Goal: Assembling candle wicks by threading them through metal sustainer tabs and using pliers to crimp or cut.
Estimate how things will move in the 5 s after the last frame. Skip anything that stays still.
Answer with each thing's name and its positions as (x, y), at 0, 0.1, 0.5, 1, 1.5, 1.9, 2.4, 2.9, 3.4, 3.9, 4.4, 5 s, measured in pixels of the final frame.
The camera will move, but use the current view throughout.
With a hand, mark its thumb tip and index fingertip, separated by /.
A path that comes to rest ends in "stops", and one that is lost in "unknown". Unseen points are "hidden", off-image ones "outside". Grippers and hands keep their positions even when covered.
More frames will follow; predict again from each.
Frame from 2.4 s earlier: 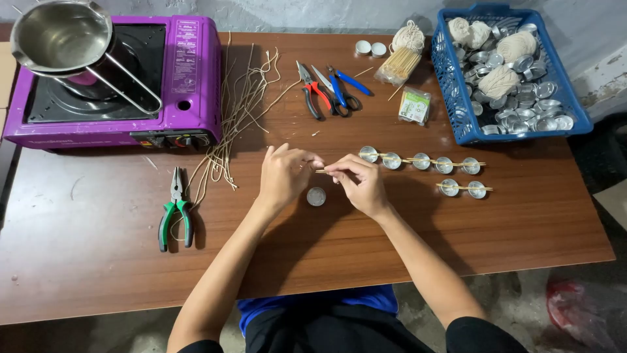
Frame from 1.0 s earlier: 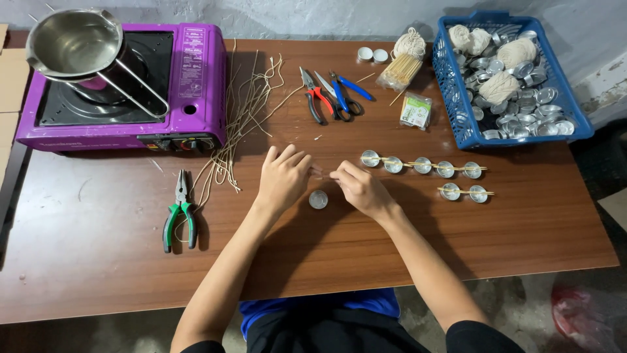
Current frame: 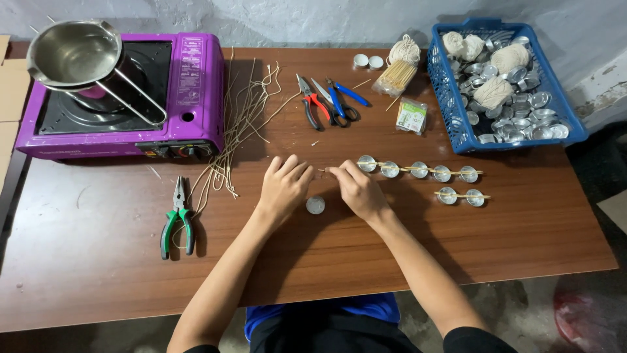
left hand: (309, 168)/(307, 177) (305, 166)/(304, 173) (315, 172)/(310, 175) (321, 173)/(310, 180) (314, 168)/(301, 174) (329, 176)/(315, 177) (305, 172)/(301, 175) (317, 173)/(316, 174) (325, 178)/(327, 173) stops

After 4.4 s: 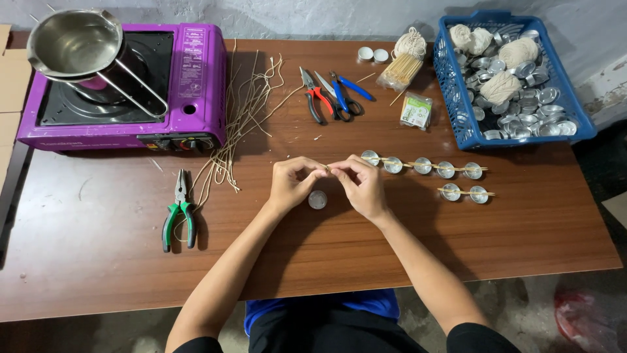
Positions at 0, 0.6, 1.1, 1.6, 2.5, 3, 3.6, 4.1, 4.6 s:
split wooden wick-holder stick: (328, 169) (327, 172) (327, 171) (329, 167) (336, 167) (336, 172) (330, 169) (313, 169) (320, 171)
left hand: (328, 171)/(325, 171) (328, 171)/(327, 170) (325, 173)/(327, 170) (328, 169)/(329, 163) (322, 162)/(319, 148) (312, 163)/(310, 158) (331, 167)/(330, 171) (315, 169)/(305, 148) (322, 175)/(314, 157)
right hand: (332, 168)/(329, 167) (332, 173)/(329, 168) (332, 175)/(329, 168) (330, 170)/(328, 160) (334, 167)/(335, 154) (337, 172)/(337, 157) (329, 176)/(330, 166) (324, 169)/(321, 158) (325, 172)/(324, 165)

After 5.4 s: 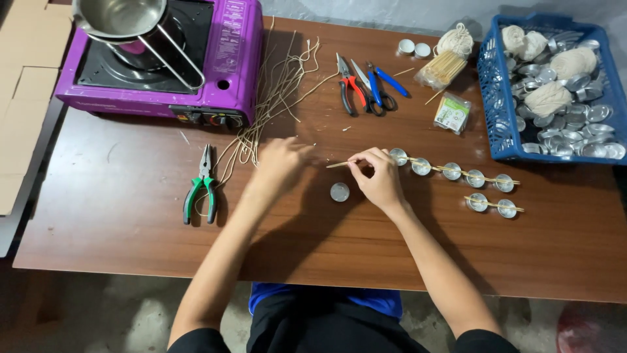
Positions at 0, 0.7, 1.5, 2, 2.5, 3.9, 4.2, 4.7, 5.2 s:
black-handled scissors: (373, 92) (373, 92) (372, 90) (371, 89) (388, 90) (300, 169) stops
left hand: (307, 160)/(314, 152) (272, 155)/(265, 150) (297, 146)/(297, 141) (294, 141)/(294, 138) (287, 136)/(288, 132) (295, 144)/(274, 129) (299, 149)/(281, 133) stops
right hand: (350, 164)/(349, 160) (387, 108)/(390, 98) (387, 98)/(389, 95) (379, 108)/(384, 98) (389, 113)/(393, 91) (293, 183)/(296, 179) (297, 185)/(298, 185) (299, 184)/(302, 187) (301, 181)/(304, 187)

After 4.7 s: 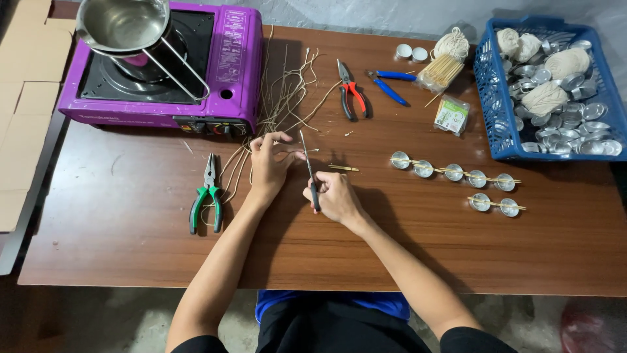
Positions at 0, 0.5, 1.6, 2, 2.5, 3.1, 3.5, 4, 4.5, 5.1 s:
split wooden wick-holder stick: (343, 168) (343, 168) (343, 168) (343, 168) (343, 168) (353, 165) (356, 159) stops
black-handled scissors: (311, 177) (310, 177) (402, 102) (394, 106) (402, 107) stops
short piece of wick: (306, 150) (305, 151) (284, 140) (285, 141) (293, 139) (335, 135) (345, 146) (350, 150) stops
left hand: (304, 154)/(288, 138) (305, 155)/(289, 139) (285, 147)/(284, 150) (289, 146)/(283, 147) (290, 140)/(293, 134) (335, 132)/(336, 127) (344, 147)/(342, 141) (347, 153)/(349, 145) (346, 159)/(352, 152) (353, 156)/(352, 145)
right hand: (305, 191)/(308, 194) (308, 188)/(310, 194) (407, 126)/(405, 111) (401, 125)/(400, 112) (378, 130)/(378, 133) (358, 168)/(359, 164) (356, 168)/(357, 164) (353, 171)/(356, 167) (351, 173)/(355, 169) (355, 169)/(355, 163)

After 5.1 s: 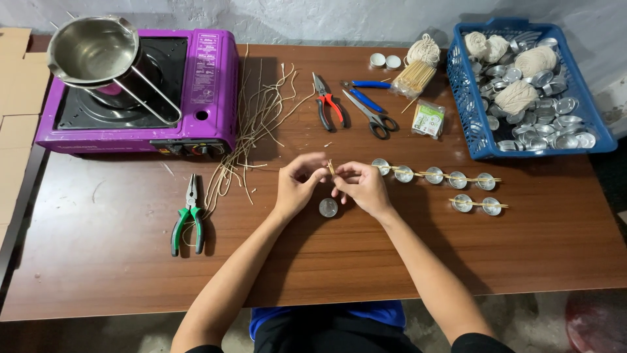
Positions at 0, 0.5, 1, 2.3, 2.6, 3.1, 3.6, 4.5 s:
left hand: (328, 168)/(326, 156) (322, 164)/(327, 163) (327, 169)/(330, 166) (329, 171)/(329, 171) (332, 173)/(330, 170) (335, 177)/(331, 169) (332, 175)/(332, 171) (327, 170)/(326, 170)

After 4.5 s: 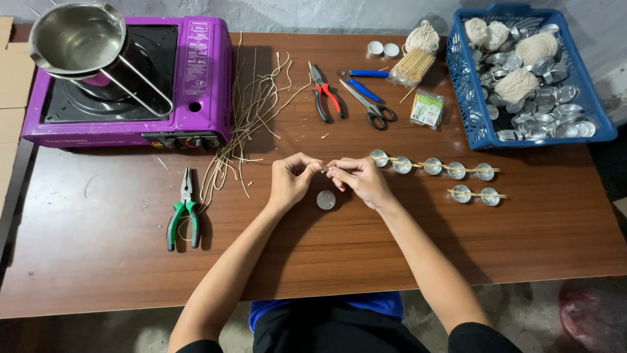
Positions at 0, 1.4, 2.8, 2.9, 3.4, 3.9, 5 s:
split wooden wick-holder stick: (328, 169) (332, 166) (327, 160) (327, 159) (327, 159) (329, 179) (328, 199)
short piece of wick: (324, 169) (325, 164) (325, 160) (325, 159) (326, 159) (329, 180) (327, 200)
left hand: (325, 162)/(324, 162) (326, 161)/(325, 160) (317, 156)/(317, 159) (317, 156)/(317, 159) (323, 162)/(318, 157) (322, 181)/(319, 178) (313, 206)/(315, 198)
right hand: (330, 170)/(325, 163) (326, 170)/(329, 166) (329, 164)/(328, 161) (328, 162)/(327, 162) (333, 161)/(331, 158) (339, 179)/(335, 178) (340, 199)/(338, 199)

